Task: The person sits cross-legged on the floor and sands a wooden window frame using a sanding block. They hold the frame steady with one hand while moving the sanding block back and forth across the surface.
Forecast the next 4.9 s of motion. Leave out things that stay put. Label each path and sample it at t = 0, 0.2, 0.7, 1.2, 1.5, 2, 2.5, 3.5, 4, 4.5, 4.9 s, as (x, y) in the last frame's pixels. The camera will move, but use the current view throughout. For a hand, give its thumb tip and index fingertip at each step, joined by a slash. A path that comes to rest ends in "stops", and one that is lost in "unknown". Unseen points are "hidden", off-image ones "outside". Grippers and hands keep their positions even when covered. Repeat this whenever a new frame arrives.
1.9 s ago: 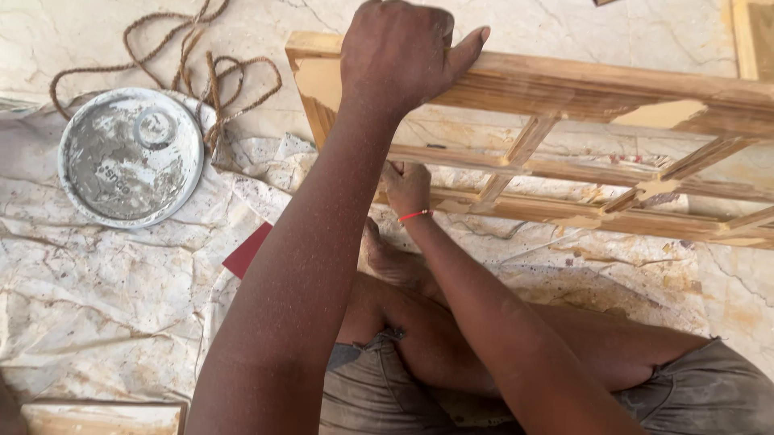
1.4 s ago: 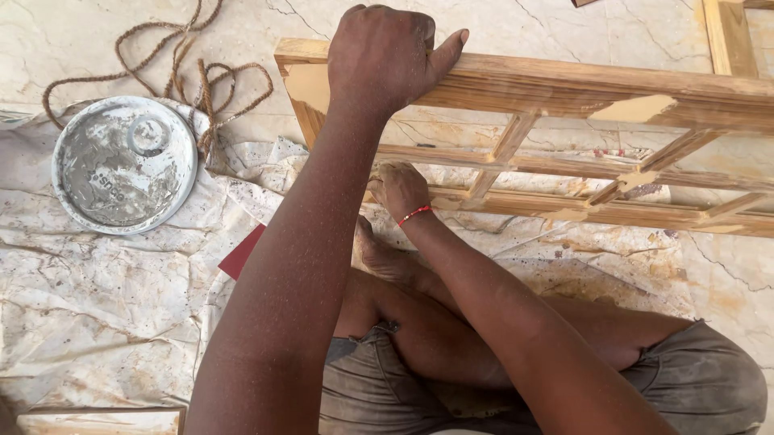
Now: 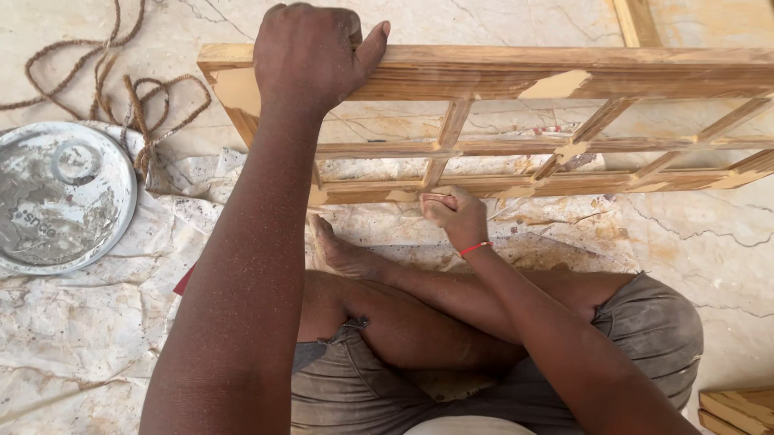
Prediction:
small folded sandpaper pad: (438, 199) (465, 189) (430, 184) (432, 176) (429, 184) (436, 167) (428, 182) (439, 186) (477, 144) (471, 146) (542, 134)
left hand: (383, 22)/(342, 51) (375, 25)/(335, 53) (373, 32)/(338, 49) (370, 34)/(332, 56) stops
right hand: (434, 201)/(437, 205) (463, 193)/(458, 193) (421, 188)/(439, 170) (426, 183)/(439, 163) (420, 190)/(436, 168) (421, 188)/(442, 164) (421, 193)/(436, 172) (437, 192)/(439, 171) (495, 163)/(479, 133) (481, 169)/(469, 136) (543, 172)/(530, 127)

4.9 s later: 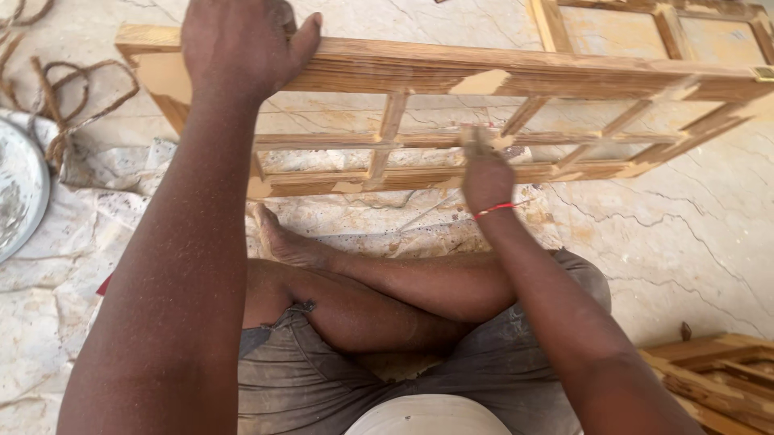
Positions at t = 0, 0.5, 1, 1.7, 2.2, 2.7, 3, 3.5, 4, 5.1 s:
small folded sandpaper pad: (475, 137) (458, 163) (518, 143) (515, 149) (518, 145) (546, 118) (533, 136) (520, 142) (527, 148) (478, 172)
left hand: (318, 26)/(278, 49) (316, 20)/(278, 42) (316, 20)/(278, 40) (313, 21)/(272, 32) (313, 24)/(271, 38) (307, 29)/(270, 45) (307, 24)/(266, 39) (310, 22)/(254, 49) (309, 27)/(256, 59) (346, 78)/(301, 37)
right hand: (476, 172)/(465, 130) (470, 186)/(456, 153) (534, 169)/(512, 142) (502, 148)/(511, 152) (513, 133)/(527, 147) (526, 127)/(538, 133) (520, 128)/(530, 141) (508, 148)/(516, 148) (506, 146)/(512, 144) (463, 181)/(467, 179)

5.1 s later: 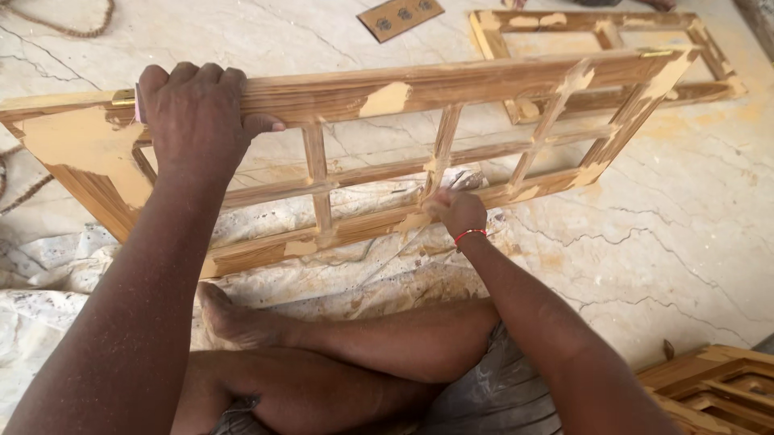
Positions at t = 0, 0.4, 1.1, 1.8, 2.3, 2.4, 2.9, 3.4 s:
wooden eight-pane window frame: (438, 163) (435, 161) (431, 156) (459, 161) (465, 179) (462, 178) (459, 182) (457, 185)
small folded sandpaper pad: (443, 197) (463, 169) (423, 166) (450, 157) (449, 174) (448, 173) (447, 180) (475, 179)
left hand: (281, 137)/(229, 106) (279, 132)/(227, 94) (251, 137)/(198, 82) (292, 271)/(286, 232) (315, 283)/(307, 242) (316, 285)/(308, 245) (323, 284)/(312, 247) (322, 285)/(313, 251)
right hand: (429, 208)/(434, 206) (454, 172)/(453, 169) (423, 163)/(420, 172) (451, 151)/(447, 150) (454, 166)/(452, 171) (453, 166)/(451, 170) (450, 171)/(448, 176) (477, 171)/(477, 176)

